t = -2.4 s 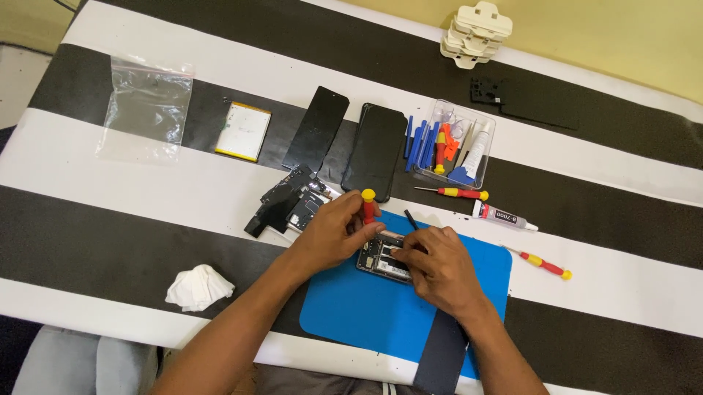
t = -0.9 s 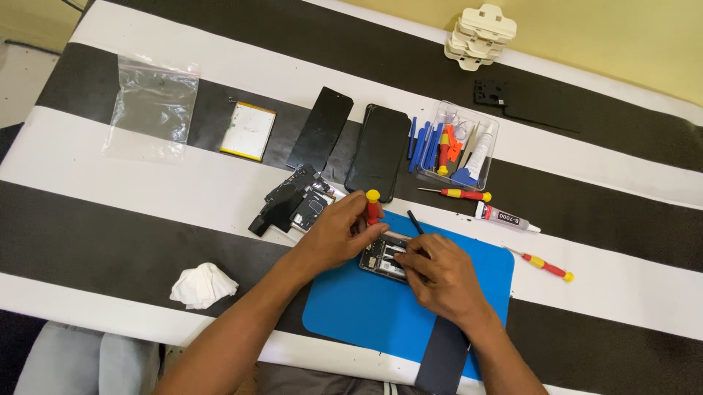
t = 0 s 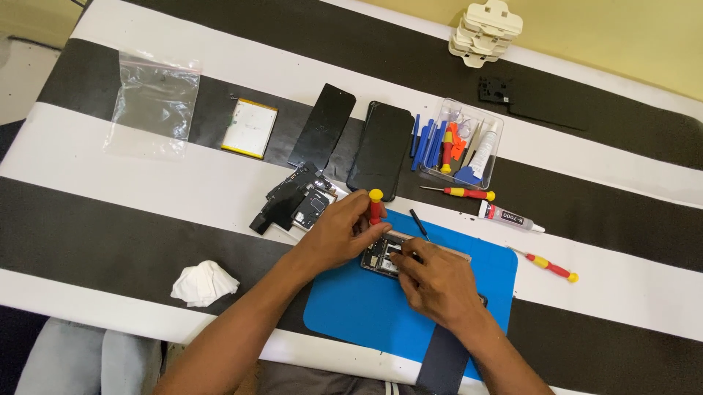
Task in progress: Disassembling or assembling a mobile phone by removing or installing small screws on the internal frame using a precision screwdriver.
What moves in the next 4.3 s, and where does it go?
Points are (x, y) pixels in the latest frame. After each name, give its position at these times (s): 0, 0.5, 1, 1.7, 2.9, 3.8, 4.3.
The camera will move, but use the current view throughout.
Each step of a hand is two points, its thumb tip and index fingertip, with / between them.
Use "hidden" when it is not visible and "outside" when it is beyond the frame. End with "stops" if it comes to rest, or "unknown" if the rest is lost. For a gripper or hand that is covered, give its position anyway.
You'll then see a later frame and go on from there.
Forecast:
metal tweezers: (393, 253) (395, 254) (394, 256) (394, 252) (394, 255) (404, 242) (404, 242)
right hand: (402, 263)/(399, 267) (397, 267)/(392, 255) (400, 268)/(395, 257) (399, 267)/(395, 256) (396, 269)/(393, 257) (409, 258)/(407, 245) (408, 256)/(406, 242)

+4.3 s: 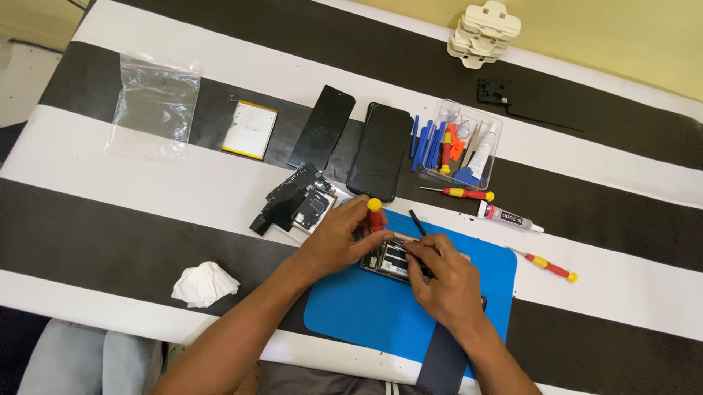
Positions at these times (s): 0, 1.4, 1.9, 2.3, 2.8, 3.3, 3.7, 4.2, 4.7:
metal tweezers: (404, 242) (394, 254) stops
right hand: (408, 257)/(405, 243) (395, 268)/(393, 257) stops

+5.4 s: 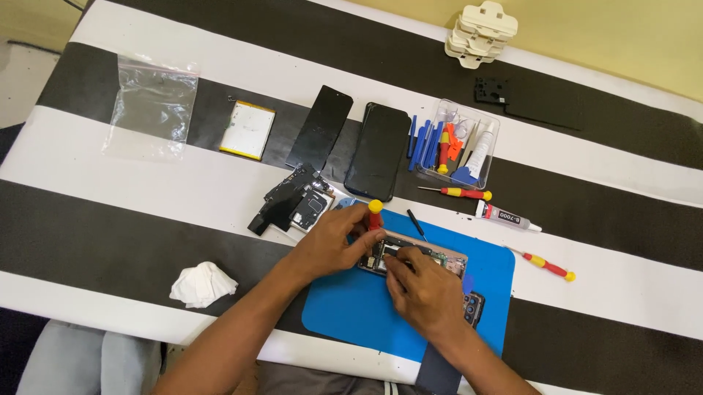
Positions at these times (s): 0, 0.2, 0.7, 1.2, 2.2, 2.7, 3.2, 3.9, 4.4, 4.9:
red and yellow precision screwdriver: (375, 217) (373, 217) (313, 178) (315, 176) (329, 208) (316, 201) (322, 203) (293, 188) stops
metal tweezers: (389, 256) (390, 255) (352, 243) (339, 241) (354, 245) (340, 245) (339, 246) (335, 245) (336, 232) (331, 235)
left hand: (383, 238)/(374, 228) (382, 237)/(377, 224) (331, 195)/(325, 180) (328, 190)/(322, 179) (336, 225)/(331, 208) (326, 217)/(320, 203) (331, 220)/(325, 208) (312, 201)/(301, 199) (308, 201)/(302, 194) (308, 201)/(302, 193)
right hand: (387, 269)/(387, 257) (388, 269)/(388, 257) (357, 245)/(355, 244) (337, 252)/(335, 248) (347, 250)/(339, 247) (345, 248)/(337, 247) (344, 250)/(337, 249) (344, 247)/(338, 244) (343, 248)/(324, 235) (321, 244)/(324, 243)

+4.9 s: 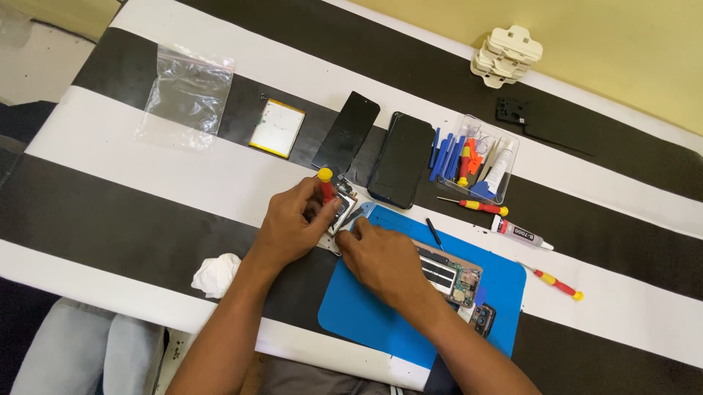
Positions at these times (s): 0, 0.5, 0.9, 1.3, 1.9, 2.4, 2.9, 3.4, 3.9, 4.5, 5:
red and yellow precision screwdriver: (326, 189) (327, 188) (367, 210) (441, 244) (419, 245) (418, 244) (421, 241) (408, 255) (404, 245) hidden hidden
metal tweezers: (358, 235) (353, 238) (419, 237) (473, 237) stops
left hand: (338, 201)/(331, 192) (338, 202)/(331, 195) (377, 231)/(368, 211) (438, 258)/(442, 240) (389, 278)/(380, 243) (391, 278)/(380, 244) (390, 278)/(380, 244) (388, 255)/(396, 230) (406, 250)/(405, 246) (412, 253)/(403, 247) (409, 246)/(415, 251)
right hand: (344, 244)/(346, 243) (351, 244)/(340, 243) (434, 232)/(430, 217) (428, 252)/(441, 214) (405, 256)/(427, 234) (403, 252)/(427, 234) (410, 244)/(435, 230) (403, 250)/(403, 244) (404, 248)/(402, 236) stops

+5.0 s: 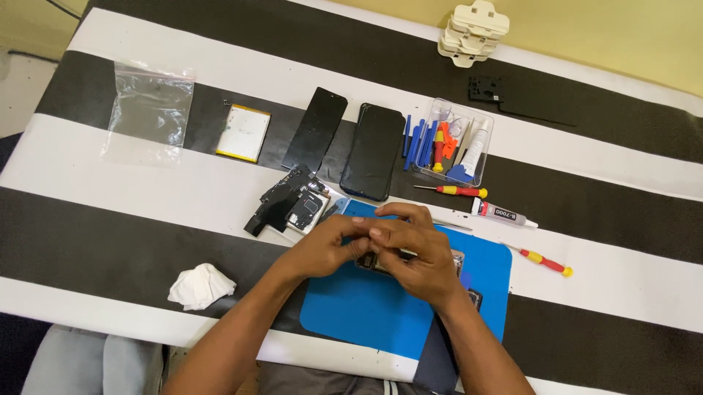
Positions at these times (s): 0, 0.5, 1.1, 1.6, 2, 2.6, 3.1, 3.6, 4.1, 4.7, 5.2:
left hand: (379, 242)/(388, 246) (380, 249)/(378, 234) (374, 242)/(378, 246) (382, 263)/(368, 242) (376, 238)/(380, 242) (385, 271)/(378, 243) (377, 245)/(378, 248) (374, 260)/(367, 240) (374, 238)/(370, 249) (383, 256)/(372, 247) (379, 261)/(369, 236)

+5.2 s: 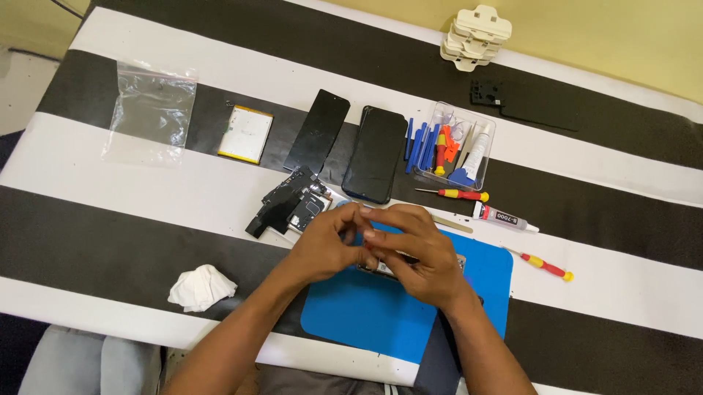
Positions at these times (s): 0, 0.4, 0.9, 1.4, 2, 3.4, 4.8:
red and yellow precision screwdriver: hidden hidden (365, 239) (364, 235) (362, 233) (363, 234) (362, 225)
metal tweezers: (450, 224) (450, 224) (434, 221) (424, 218) (403, 239) (398, 244) (387, 258)
left hand: (382, 262)/(371, 238) (387, 263)/(380, 241) (382, 267)/(384, 242) (373, 239)/(376, 246) (372, 243)/(376, 242) (373, 254)/(369, 235) (375, 256)/(357, 235)
right hand: (371, 247)/(363, 235) (373, 246)/(364, 240) (410, 230)/(407, 209) (423, 232)/(426, 217) (431, 243)/(412, 240) (415, 249)/(399, 248) (392, 269)/(389, 258)

